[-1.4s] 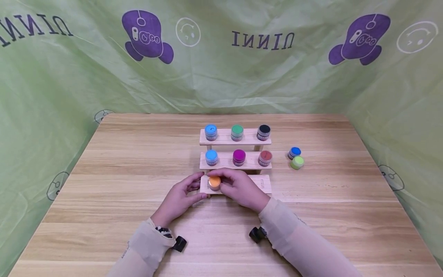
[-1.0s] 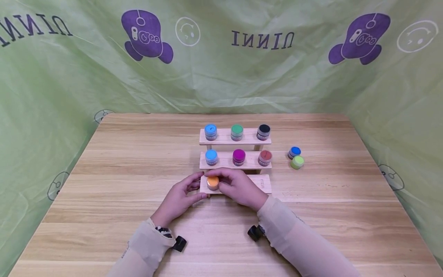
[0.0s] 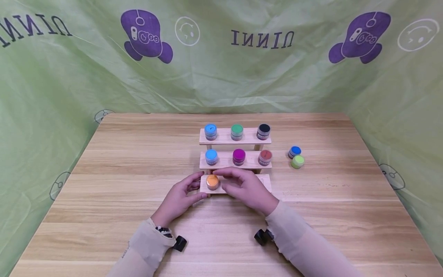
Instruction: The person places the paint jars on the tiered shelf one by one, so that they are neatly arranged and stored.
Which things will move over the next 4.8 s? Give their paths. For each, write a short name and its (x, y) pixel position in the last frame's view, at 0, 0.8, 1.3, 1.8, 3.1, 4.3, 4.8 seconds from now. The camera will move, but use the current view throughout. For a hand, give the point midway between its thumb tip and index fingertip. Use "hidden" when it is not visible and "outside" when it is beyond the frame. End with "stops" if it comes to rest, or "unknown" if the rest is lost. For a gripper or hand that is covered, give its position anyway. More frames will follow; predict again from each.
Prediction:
right hand: (218, 180) (242, 169) (260, 166) (283, 153) (300, 147) (301, 154) (302, 156)

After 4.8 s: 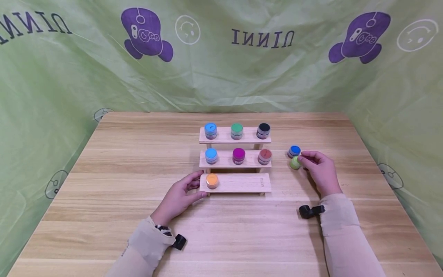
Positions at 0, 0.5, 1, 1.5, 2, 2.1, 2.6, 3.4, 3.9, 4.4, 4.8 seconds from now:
lime green paint jar: (296, 163) (295, 164) (296, 164) (295, 164) (296, 163) (296, 163) (296, 163) (297, 162) (295, 161) (288, 161) (279, 164)
right hand: (301, 155) (300, 157) (297, 160) (297, 162) (297, 161) (297, 161) (297, 161) (298, 159) (296, 158) (288, 161) (281, 164)

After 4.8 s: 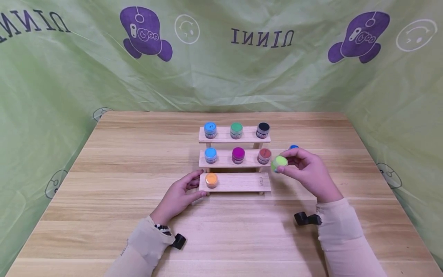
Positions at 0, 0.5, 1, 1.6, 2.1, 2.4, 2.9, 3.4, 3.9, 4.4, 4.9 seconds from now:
lime green paint jar: (279, 164) (268, 169) (251, 174) (241, 177) (239, 178) stops
right hand: (280, 163) (269, 169) (251, 174) (240, 178) (238, 179) (237, 180) (237, 181) (237, 181) (238, 181) (240, 182) (245, 180)

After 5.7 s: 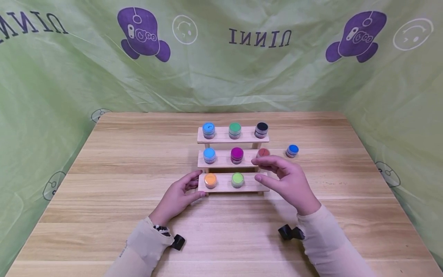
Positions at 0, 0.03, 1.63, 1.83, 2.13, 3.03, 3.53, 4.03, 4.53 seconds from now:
right hand: (257, 170) (257, 169) (290, 146) (291, 146) (291, 146) stops

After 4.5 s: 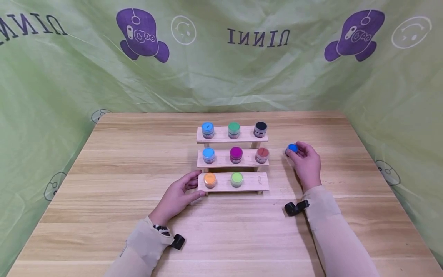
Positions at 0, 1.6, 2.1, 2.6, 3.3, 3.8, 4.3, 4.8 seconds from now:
dark blue paint jar: (292, 150) (297, 150) (295, 148) (289, 151) (282, 157) (276, 161) (270, 167) (265, 172)
right hand: (294, 145) (298, 146) (296, 145) (292, 147) (283, 154) (277, 160) (271, 166) (266, 171)

